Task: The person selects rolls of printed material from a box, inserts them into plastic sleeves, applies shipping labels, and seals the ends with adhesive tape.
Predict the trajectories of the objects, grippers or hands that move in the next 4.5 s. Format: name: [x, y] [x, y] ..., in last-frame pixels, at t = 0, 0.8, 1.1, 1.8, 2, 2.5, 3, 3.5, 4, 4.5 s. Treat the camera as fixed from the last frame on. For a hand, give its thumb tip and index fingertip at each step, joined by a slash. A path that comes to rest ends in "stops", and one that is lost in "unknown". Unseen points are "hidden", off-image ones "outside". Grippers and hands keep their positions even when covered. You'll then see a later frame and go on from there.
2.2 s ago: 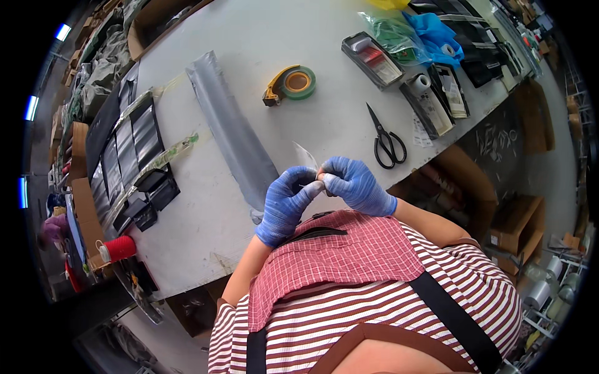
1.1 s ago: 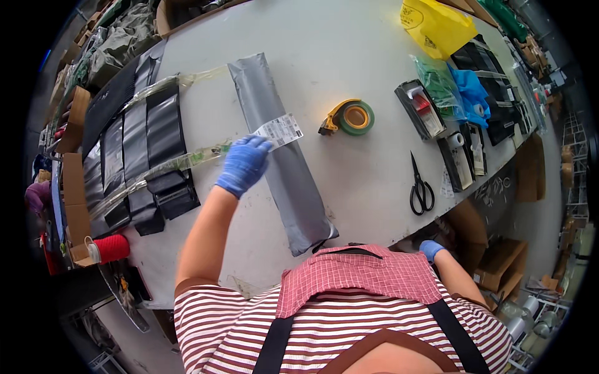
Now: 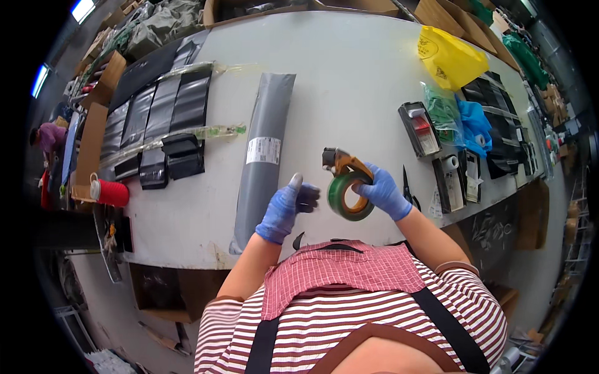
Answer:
gray wrapped parcel: [262, 161] [263, 168] [263, 167] [232, 160] [230, 156] [212, 161] [211, 153] [250, 153] outside hidden
white shipping label: [264, 151] [261, 149] [260, 153] [244, 144] [239, 142] [214, 142] [216, 139] [247, 143] hidden hidden
orange tape dispenser with green tape: [349, 187] [319, 233] [317, 233] [312, 232] [297, 225] [230, 222] [293, 190] [323, 172] stops
left hand: [303, 182]/[313, 186] [234, 228]/[232, 227] [276, 246]/[254, 220] [237, 231]/[218, 215] [236, 232]/[209, 215] [206, 225]/[202, 216] [218, 203]/[195, 193] [261, 167]/[274, 167] [200, 22]/[203, 14] [329, 219]/[335, 209]
right hand: [355, 188]/[350, 173] [332, 246]/[330, 219] [327, 244]/[326, 220] [319, 241]/[311, 213] [308, 238]/[301, 208] [246, 226]/[234, 206] [286, 180]/[287, 174] [291, 234]/[286, 208] [247, 35]/[249, 28] [345, 265]/[344, 264]

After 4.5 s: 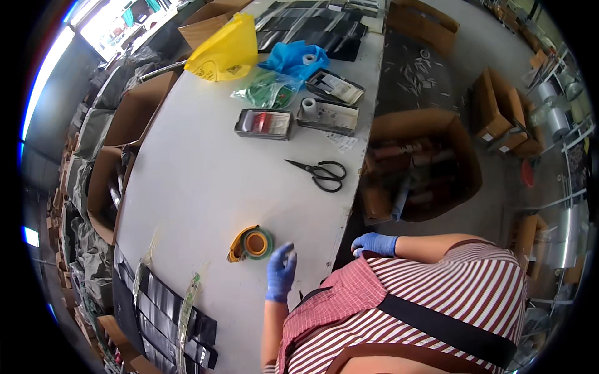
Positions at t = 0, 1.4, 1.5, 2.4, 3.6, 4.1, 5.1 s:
thin blue roll: [401, 198] [405, 189] [407, 191] [410, 202] [403, 271] stops
red-brown printed roll in clear wrap: hidden [403, 165] [403, 165] [403, 165] [403, 165] [403, 165] [411, 174]
left hand: [294, 254]/[289, 245] [286, 173]/[270, 167] [285, 174]/[269, 167] [277, 174]/[264, 168] [281, 174]/[267, 167] [279, 177]/[263, 171] [271, 191]/[263, 192]
right hand: [351, 255]/[351, 253] [395, 209]/[402, 215] [399, 211]/[404, 217] [398, 221]/[398, 226] [394, 222]/[402, 226] [394, 197]/[400, 197] [379, 168]/[381, 171]

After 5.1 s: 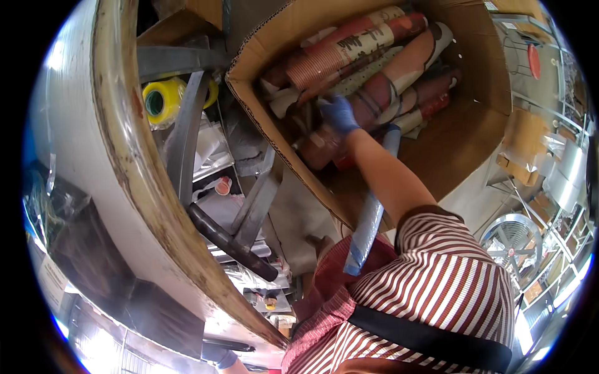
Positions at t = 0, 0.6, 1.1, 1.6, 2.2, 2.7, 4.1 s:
red-brown printed roll in clear wrap: [382, 91] [389, 82] [389, 82] [389, 82] [389, 82] [380, 84] [419, 287]
left hand: [191, 334]/[184, 326] [180, 317]/[166, 310] [195, 317]/[169, 313] [195, 318]/[170, 315] [195, 321]/[171, 316] [183, 326]/[163, 317] [356, 308]/[339, 271]
right hand: [318, 100]/[323, 96] [302, 89]/[300, 97] [337, 113]/[331, 118] [320, 113]/[313, 118] [313, 115]/[306, 117] [334, 120]/[328, 118] [395, 229]/[374, 223]

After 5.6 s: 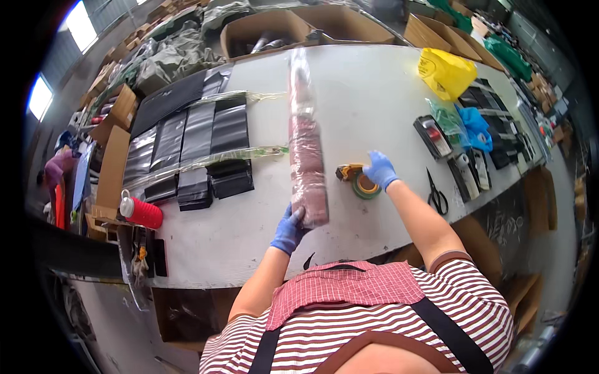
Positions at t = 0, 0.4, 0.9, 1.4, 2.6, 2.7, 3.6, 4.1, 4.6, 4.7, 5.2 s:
orange tape dispenser with green tape: [362, 180] [363, 169] [375, 154] stops
red-brown printed roll in clear wrap: [305, 145] [300, 149] [306, 148] [320, 128] stops
dark gray plastic sleeve: hidden hidden hidden hidden [481, 127] [480, 126] [520, 166] [493, 38] [355, 5] [330, 28] [284, 149]
left hand: [299, 213]/[299, 203] [305, 220]/[296, 210] [303, 220]/[298, 212] [292, 221]/[281, 217] [322, 195]/[307, 195] [321, 197]/[306, 196] [318, 219]/[309, 209] [425, 100]/[410, 85] [231, 2]/outside [227, 22]/[228, 15] [253, 141]/[257, 138]
right hand: [361, 165]/[364, 152] [369, 167]/[376, 163] [393, 183]/[395, 183] [485, 151]/[486, 150] [478, 135]/[480, 133] [476, 132]/[478, 133] [534, 182]/[534, 188] [457, 11]/[462, 8] [389, 44]/[383, 35] [373, 84]/[368, 78] [303, 210]/[294, 223]

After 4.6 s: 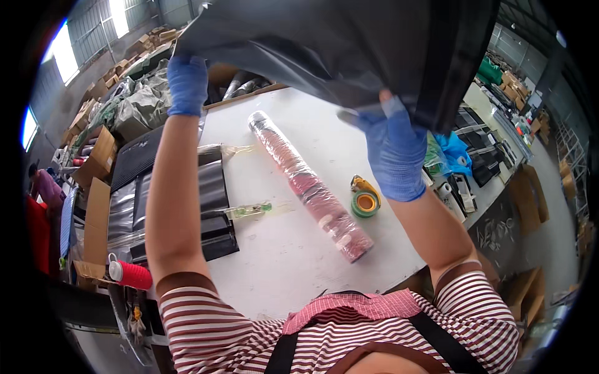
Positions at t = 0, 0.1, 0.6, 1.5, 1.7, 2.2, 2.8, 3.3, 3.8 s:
red-brown printed roll in clear wrap: [307, 185] [307, 185] [307, 185] [323, 208] [341, 230] [353, 242] [359, 280] [364, 282] [361, 275]
dark gray plastic sleeve: [337, 51] [311, 78] [270, 202] [266, 190] [266, 190] [267, 198] [268, 190] [277, 194] [279, 186]
left hand: [204, 50]/[203, 41] [201, 74]/[202, 65] [238, 195]/[242, 190] [298, 262]/[297, 254] [298, 262]/[299, 254] [298, 254]/[295, 253] [289, 241]/[290, 241] [301, 251]/[298, 247] [316, 256]/[313, 254]
right hand: [378, 103]/[371, 91] [360, 142]/[354, 134] [295, 264]/[288, 275] [341, 237]/[348, 204] [357, 264]/[368, 226] [363, 260]/[363, 223] [394, 305]/[386, 275] [389, 303]/[382, 270] [381, 298]/[378, 265]

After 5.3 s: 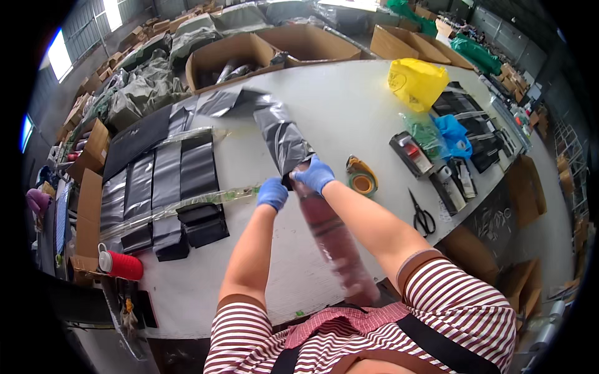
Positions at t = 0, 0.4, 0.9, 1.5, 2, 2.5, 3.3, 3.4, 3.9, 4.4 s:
dark gray plastic sleeve: [270, 122] [279, 132] [302, 198] [286, 176] [270, 172] [266, 175] [258, 175] [257, 171] [276, 180] [300, 181]
small white card: hidden hidden hidden hidden hidden [413, 150] hidden hidden hidden [323, 262]
left hand: [281, 191]/[280, 193] [272, 194]/[273, 195] [313, 284]/[314, 284] [290, 259]/[288, 259] [281, 264]/[282, 263] [282, 269]/[283, 266] [270, 266]/[271, 267] [267, 264]/[269, 264] [284, 265]/[281, 265] [304, 261]/[302, 260]
right hand: [293, 177]/[309, 161] [303, 180]/[306, 174] [345, 272]/[342, 270] [359, 251]/[354, 251] [409, 165]/[408, 162] [417, 150]/[415, 153] [425, 152]/[424, 152] [428, 153]/[426, 153] [423, 180]/[419, 183] [328, 256]/[329, 260]

